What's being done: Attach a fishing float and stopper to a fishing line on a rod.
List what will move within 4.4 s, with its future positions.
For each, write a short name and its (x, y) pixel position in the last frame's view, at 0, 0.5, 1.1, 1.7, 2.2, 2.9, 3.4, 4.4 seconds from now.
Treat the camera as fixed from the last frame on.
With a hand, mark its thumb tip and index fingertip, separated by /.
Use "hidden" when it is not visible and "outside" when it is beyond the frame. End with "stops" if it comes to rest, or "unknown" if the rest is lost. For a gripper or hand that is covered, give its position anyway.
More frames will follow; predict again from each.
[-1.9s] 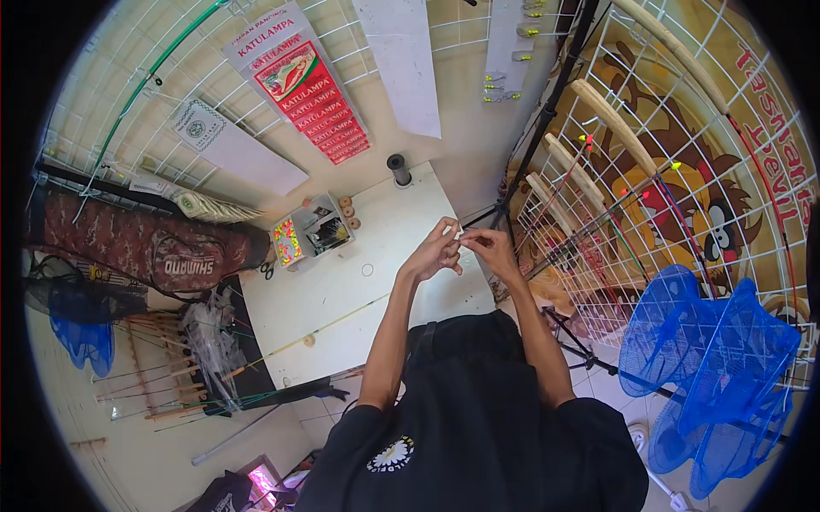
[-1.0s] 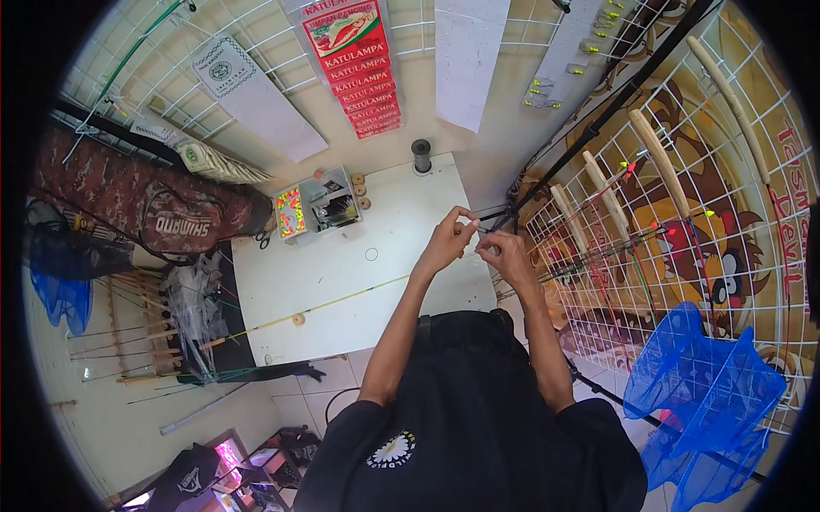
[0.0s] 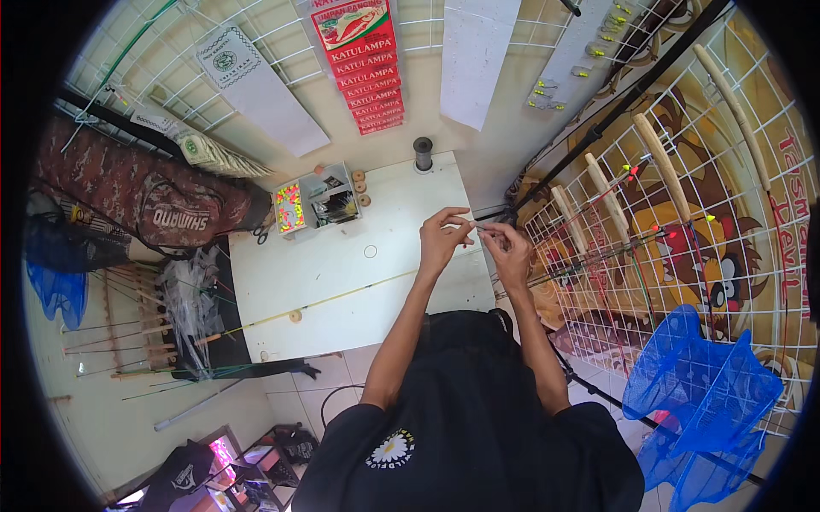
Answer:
small white and orange fishing float: (473, 225) (462, 204) (480, 229) (462, 216) (472, 218) (474, 223) stops
left hand: (474, 223)/(469, 214) (460, 204)/(458, 193) (478, 223)/(473, 223) (457, 206)/(454, 211) (469, 208)/(467, 211) (468, 216)/(463, 210) (477, 226)/(472, 218) (468, 221)/(472, 213)

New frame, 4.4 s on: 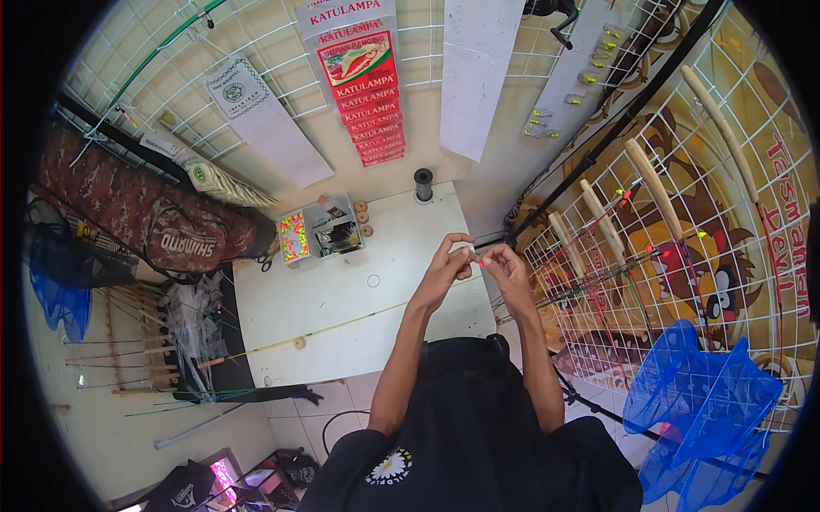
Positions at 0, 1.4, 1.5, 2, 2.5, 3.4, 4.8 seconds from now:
small white and orange fishing float: (470, 256) (470, 259) (469, 257) (465, 253) (467, 268) (470, 277) (449, 262)
left hand: (470, 251)/(473, 243) (466, 250)/(463, 238) (464, 249)/(462, 238) (467, 253)/(464, 242) (474, 265)/(475, 256) (473, 281)/(478, 250) (443, 267)/(445, 237)

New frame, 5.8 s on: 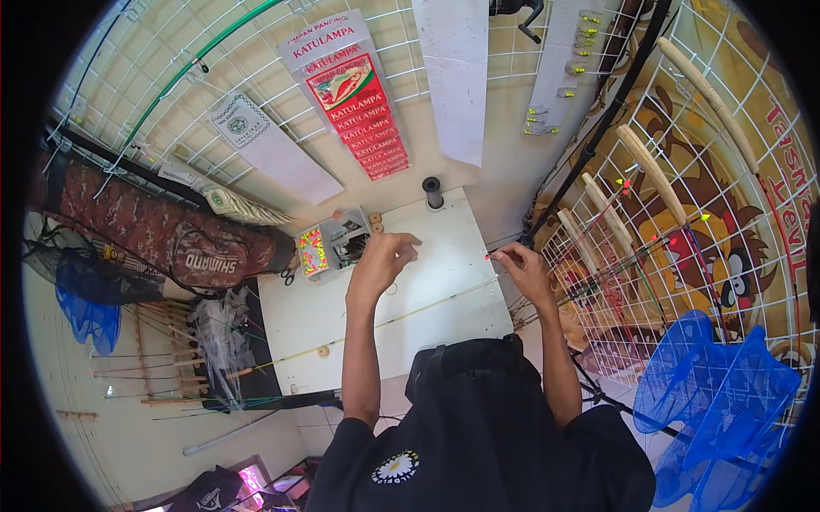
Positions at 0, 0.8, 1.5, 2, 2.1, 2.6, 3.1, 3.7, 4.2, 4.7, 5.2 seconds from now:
small white and orange fishing float: (488, 257) (486, 267) (480, 293) (476, 285) (474, 286) (492, 270) (496, 265) (495, 267) (489, 265) (501, 263) (507, 258)
thin clear fishing line: (454, 251) (471, 251) (495, 264) (491, 260) (490, 262) (497, 260) (498, 258) (494, 261) (494, 255) (486, 242) (482, 241)
left hand: (414, 256)/(416, 242) (450, 222)/(458, 224) (494, 249)/(495, 256) (484, 243)/(485, 245) (484, 243)/(487, 243) (498, 253)/(497, 252) (498, 258)/(496, 254) (497, 270)/(485, 267) (491, 256)/(485, 254) (470, 229)/(459, 218) (452, 224)/(440, 215)

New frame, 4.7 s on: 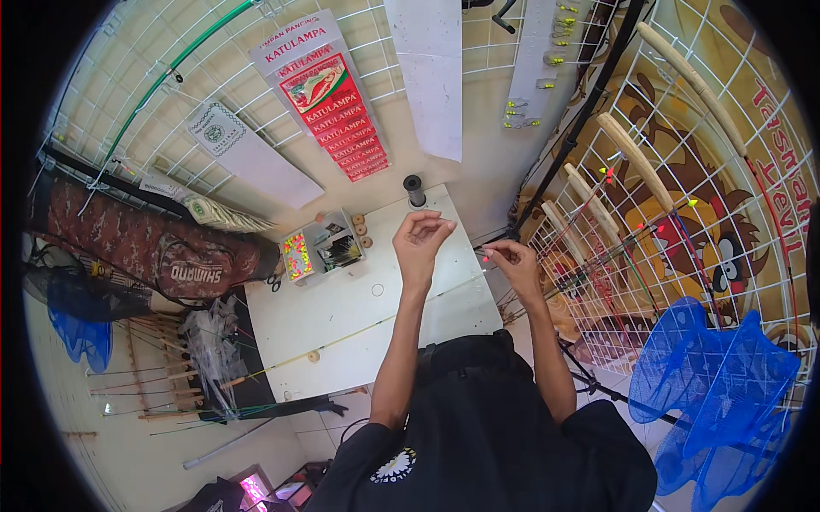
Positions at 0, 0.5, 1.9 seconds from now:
thin clear fishing line: (469, 238) (465, 237) (450, 248)
left hand: (452, 226)/(440, 216) (433, 222)/(420, 214) (403, 256)/(394, 247)
right hand: (488, 253)/(485, 249) (496, 253)/(494, 250) (504, 247)/(502, 242)

